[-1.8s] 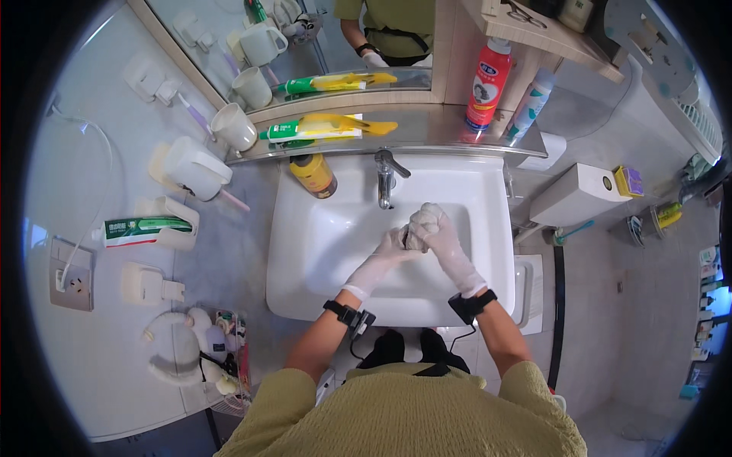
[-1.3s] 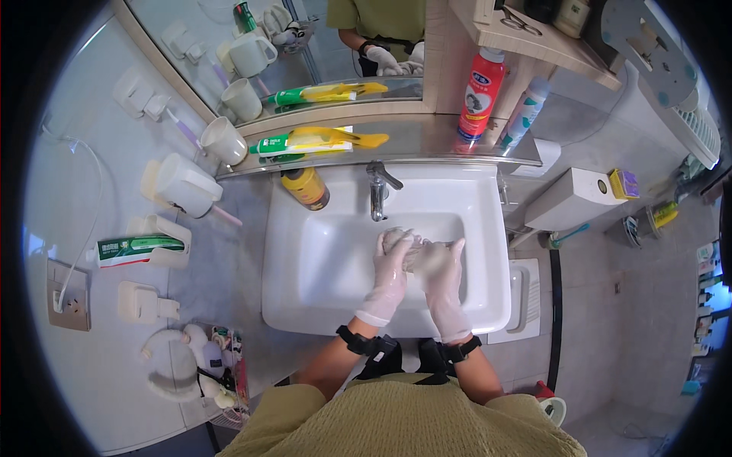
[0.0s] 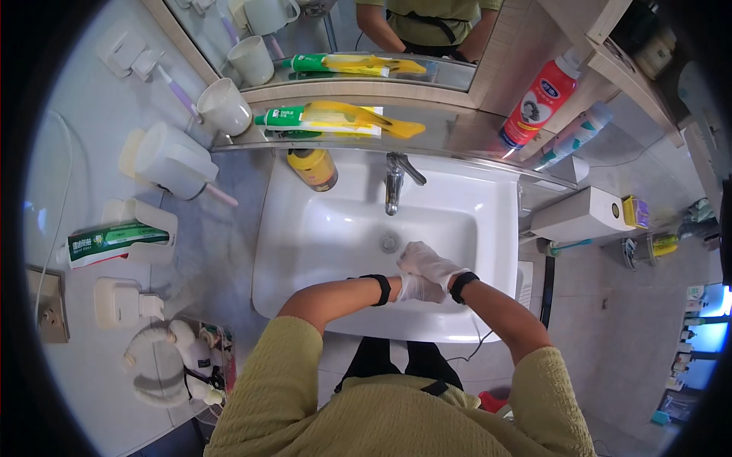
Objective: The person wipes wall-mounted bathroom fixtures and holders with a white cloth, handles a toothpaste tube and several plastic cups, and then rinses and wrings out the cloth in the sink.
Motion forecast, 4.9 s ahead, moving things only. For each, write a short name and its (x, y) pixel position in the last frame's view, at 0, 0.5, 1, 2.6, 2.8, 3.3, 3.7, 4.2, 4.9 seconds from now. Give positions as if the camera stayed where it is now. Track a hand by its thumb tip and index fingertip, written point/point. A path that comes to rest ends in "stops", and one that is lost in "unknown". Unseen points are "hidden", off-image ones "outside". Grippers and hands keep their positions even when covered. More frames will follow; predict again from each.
white cleaning cloth: (421, 278) (423, 277) (466, 275) (568, 401) (578, 406) (558, 416) (541, 415) (546, 412) (545, 418)
left hand: (444, 297)/(449, 293) (439, 299)/(444, 297) (461, 294)/(471, 267) (653, 326)/(656, 313) (656, 333)/(659, 323) (658, 321)/(660, 311) (665, 318)/(669, 311) (673, 375)/(677, 368) (666, 368)/(672, 360)
right hand: (396, 259)/(404, 262) (411, 255)/(413, 251) (492, 257)/(466, 258) (574, 407)/(586, 391) (576, 415)/(587, 399) (546, 427)/(561, 423) (546, 418)/(556, 409) (552, 423)/(561, 407) (544, 426)/(555, 410)

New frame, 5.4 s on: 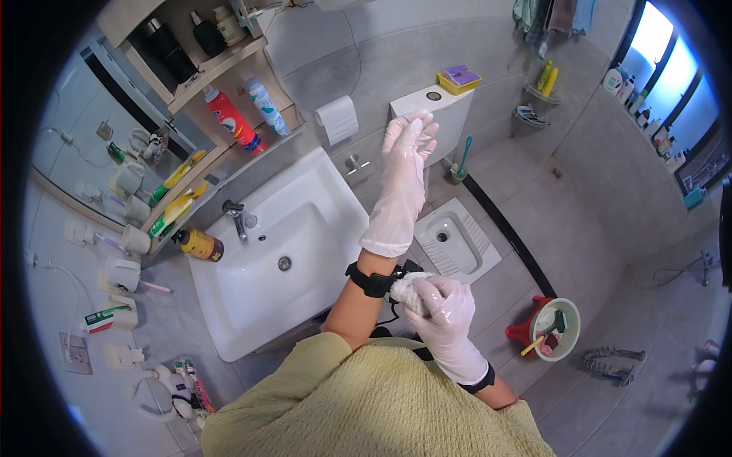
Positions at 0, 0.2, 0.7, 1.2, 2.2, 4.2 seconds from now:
white cleaning cloth: (409, 292) (397, 300) (387, 291) (448, 265) (425, 225) (419, 286)
left hand: (417, 119)/(423, 111) (401, 122)/(405, 114) (402, 138)/(401, 132) (423, 165)/(434, 160) (415, 225)/(423, 210) (457, 341)/(494, 341)
right hand: (408, 304)/(416, 283) (402, 304)/(405, 288) (393, 301)/(392, 279) (452, 258)/(456, 245) (624, 230)/(591, 201) (604, 285)/(551, 264)

